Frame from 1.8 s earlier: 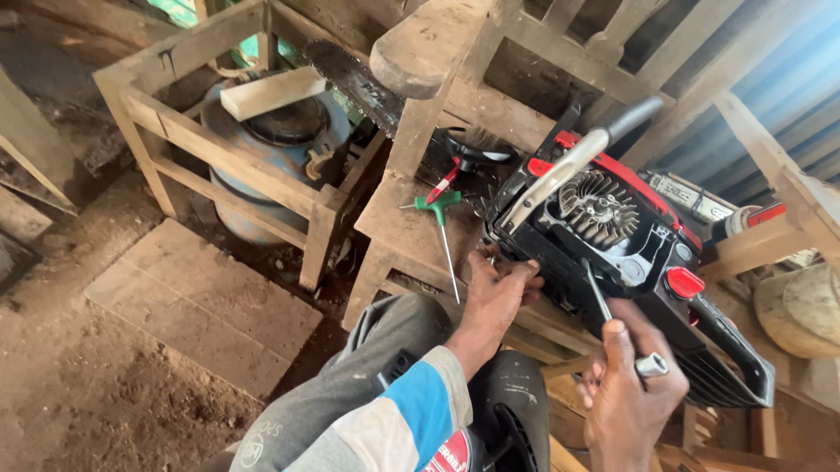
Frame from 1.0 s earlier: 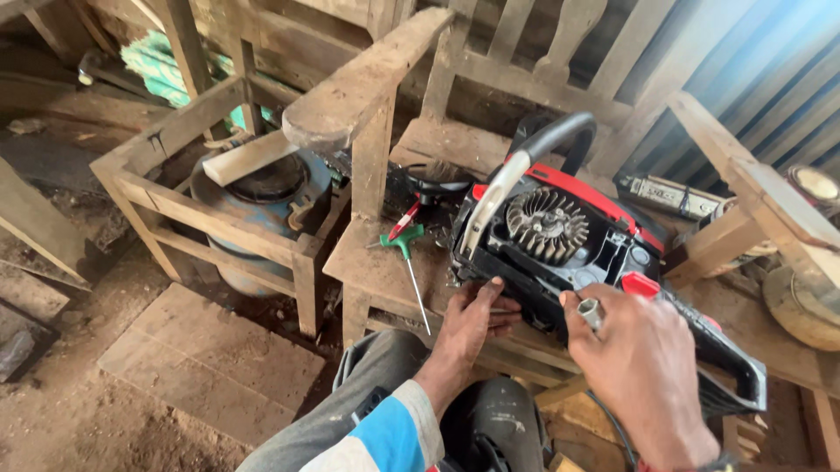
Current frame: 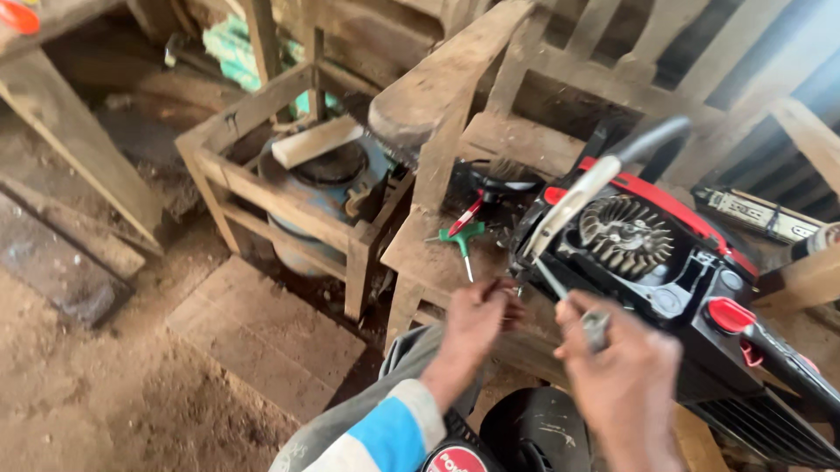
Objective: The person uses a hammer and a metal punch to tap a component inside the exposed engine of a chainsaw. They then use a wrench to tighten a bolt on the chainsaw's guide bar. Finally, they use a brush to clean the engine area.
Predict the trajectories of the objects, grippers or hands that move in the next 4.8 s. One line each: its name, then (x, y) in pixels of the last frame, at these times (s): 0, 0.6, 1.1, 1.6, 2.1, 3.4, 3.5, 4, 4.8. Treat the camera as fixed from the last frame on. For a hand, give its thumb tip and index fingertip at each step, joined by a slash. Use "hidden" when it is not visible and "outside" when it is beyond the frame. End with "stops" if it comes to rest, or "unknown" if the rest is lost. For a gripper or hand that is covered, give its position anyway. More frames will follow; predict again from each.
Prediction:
metal socket wrench with screwdriver tip: (572, 304) (549, 237) (553, 234) (535, 271) (523, 300) (564, 234) (554, 230) (534, 227) (558, 222)
left hand: (502, 293)/(513, 287) (516, 298)/(527, 292) (524, 297)/(525, 286) (515, 287)/(525, 278) (523, 279)/(536, 274) (515, 280)/(525, 271) (517, 282)/(528, 272) stops
right hand: (566, 306)/(572, 298) (586, 230)/(578, 223) (565, 240)/(582, 232) (544, 282)/(562, 296) (513, 348)/(532, 288) (560, 231)/(571, 232) (554, 221)/(589, 232) (532, 227)/(556, 218) (563, 221)/(567, 218)

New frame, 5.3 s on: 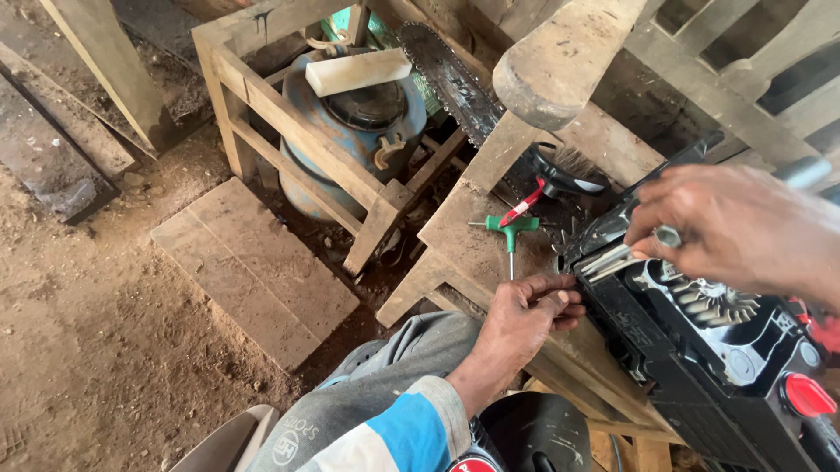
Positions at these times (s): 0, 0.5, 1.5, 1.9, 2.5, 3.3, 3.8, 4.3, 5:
metal socket wrench with screwdriver tip: (635, 254) (669, 278) (592, 352) (584, 351) (589, 359) (586, 368) (607, 374) (614, 343) (626, 341)
left hand: (564, 292)/(574, 283) (564, 289)/(573, 277) (591, 317)/(596, 299) (586, 320)/(592, 306) (585, 328)/(590, 318) (588, 336)/(588, 329) (595, 336)/(599, 301) (599, 331)/(595, 298) (602, 329)/(603, 303)
right hand: (637, 251)/(634, 242) (668, 288)/(672, 277) (580, 362)/(600, 330) (573, 364)/(593, 333) (579, 369)/(594, 339) (574, 375)/(595, 350) (600, 369)/(614, 350) (615, 355)/(622, 342) (624, 347)/(627, 334)

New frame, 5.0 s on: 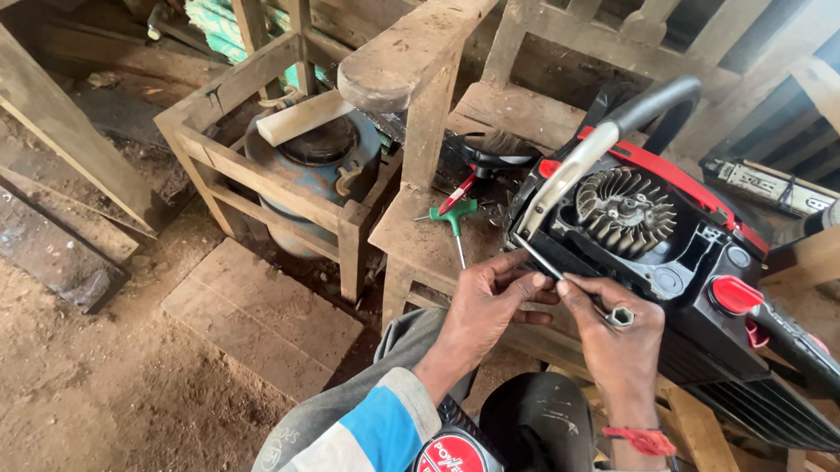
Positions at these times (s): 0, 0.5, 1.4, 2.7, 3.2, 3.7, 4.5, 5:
metal socket wrench with screwdriver tip: (570, 283) (564, 290) (638, 361) (432, 274) (414, 273) (442, 281) stops
red-handled paintbrush: (474, 174) (474, 174) (474, 174) (474, 174) (479, 159) (521, 186) (520, 300) (514, 270)
left hand: (539, 278)/(543, 255) (540, 278)/(543, 258) (524, 274)/(532, 283) (413, 227)/(424, 250) (381, 234)/(402, 258) (435, 233)/(455, 239) (445, 238)/(470, 244) (437, 241)/(466, 244)
right hand: (568, 289)/(571, 277) (561, 292)/(561, 291) (632, 359)/(636, 345) (516, 284)/(511, 226) (450, 178)/(463, 184) (531, 127)/(557, 148) (496, 287)/(503, 261) (497, 274)/(496, 244)

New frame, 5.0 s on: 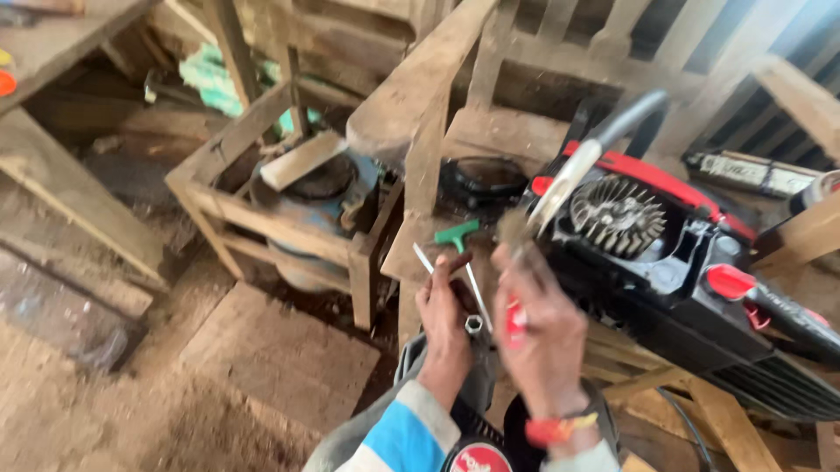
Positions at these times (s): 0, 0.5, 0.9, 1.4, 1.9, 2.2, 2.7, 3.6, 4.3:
metal socket wrench with screwdriver tip: (454, 299) (448, 299) (452, 302) (455, 301) (460, 306) (462, 306) (459, 304) (547, 230) (626, 195)
red-handled paintbrush: (514, 282) (645, 388) (558, 341) (628, 386) (608, 339) (624, 340) (647, 296) (618, 311) (658, 295)
red and black chainsaw: (627, 246) (627, 246) (627, 246) (627, 246) (627, 246) (627, 246) (627, 246) (627, 246) (655, 252)
left hand: (440, 262)/(467, 261) (438, 258)/(469, 260) (443, 260)/(472, 261) (444, 257)/(474, 258) (449, 261)/(479, 263) (450, 260)/(479, 264) (447, 263)/(478, 265) (548, 167)/(573, 212) (668, 133)/(642, 175)
right hand: (499, 287)/(494, 260) (636, 368)/(638, 349) (544, 342)/(538, 297) (612, 382)/(609, 351) (605, 351)/(599, 321) (611, 345)/(605, 331) (638, 318)/(623, 292) (641, 323)/(641, 297) (647, 311)/(656, 280)

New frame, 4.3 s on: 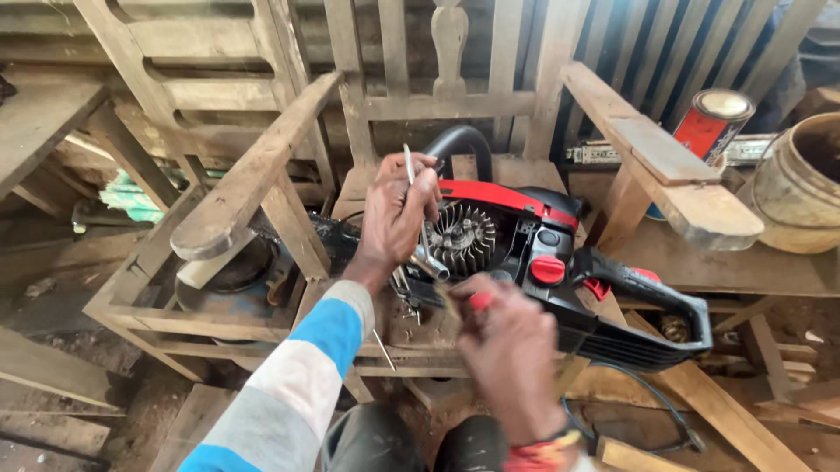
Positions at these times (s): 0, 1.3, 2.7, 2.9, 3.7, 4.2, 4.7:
metal socket wrench with screwdriver tip: (421, 223) (411, 213) (411, 216) (413, 212) (573, 216) (568, 224) (566, 227)
red-handled paintbrush: (466, 300) (466, 309) (742, 441) (531, 365) (635, 365) (649, 391) (576, 394)
red and black chainsaw: (486, 256) (484, 245) (471, 246) (466, 243) (459, 231) (464, 235) (463, 237)
left hand: (427, 167)/(432, 202) (414, 171)/(424, 207) (421, 178)/(426, 209) (426, 181)/(428, 210) (616, 251)/(609, 238) (614, 248)/(599, 237) (613, 252)/(595, 243)
right hand: (463, 317)/(459, 289) (465, 323)/(455, 302) (738, 416)/(748, 412) (558, 357)/(562, 349) (658, 359)/(647, 342) (661, 373)/(658, 364) (589, 381)/(591, 375)

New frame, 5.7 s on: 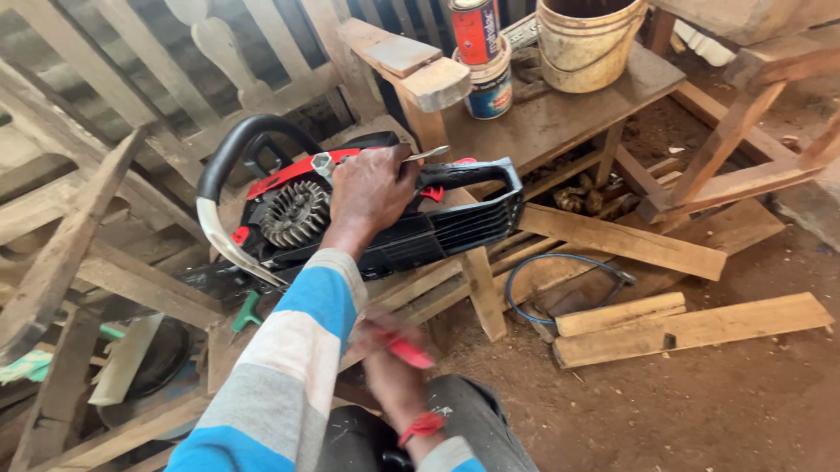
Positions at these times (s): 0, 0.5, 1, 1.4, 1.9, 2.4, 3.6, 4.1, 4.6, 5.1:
metal socket wrench with screwdriver tip: (370, 163) (368, 161) (371, 165) (348, 154) (349, 158) (354, 163) (221, 220) (214, 253) (203, 253) (234, 228)
red-handled paintbrush: (391, 344) (378, 337) (567, 237) (491, 137) (439, 187) (476, 144) (336, 161) (392, 169) (419, 177) (354, 177)
red and black chainsaw: (325, 220) (321, 222) (324, 223) (327, 220) (321, 220) (323, 220) (295, 216) (303, 205) (316, 218) (302, 229)
left hand: (421, 161)/(410, 160) (418, 160)/(404, 164) (415, 162)/(406, 165) (377, 129)/(371, 143) (378, 137)/(371, 151) (380, 139)/(375, 150) (181, 165)/(231, 170) (185, 213)/(239, 208) (181, 222)/(239, 220) (190, 176)/(236, 173)
right hand: (359, 321)/(358, 309) (348, 326)/(344, 320) (578, 212)/(576, 199) (466, 135)/(460, 137) (424, 178)/(438, 171) (447, 151)/(454, 141) (312, 167)/(316, 156) (384, 189)/(387, 166) (420, 205)/(412, 179) (333, 176)/(338, 170)

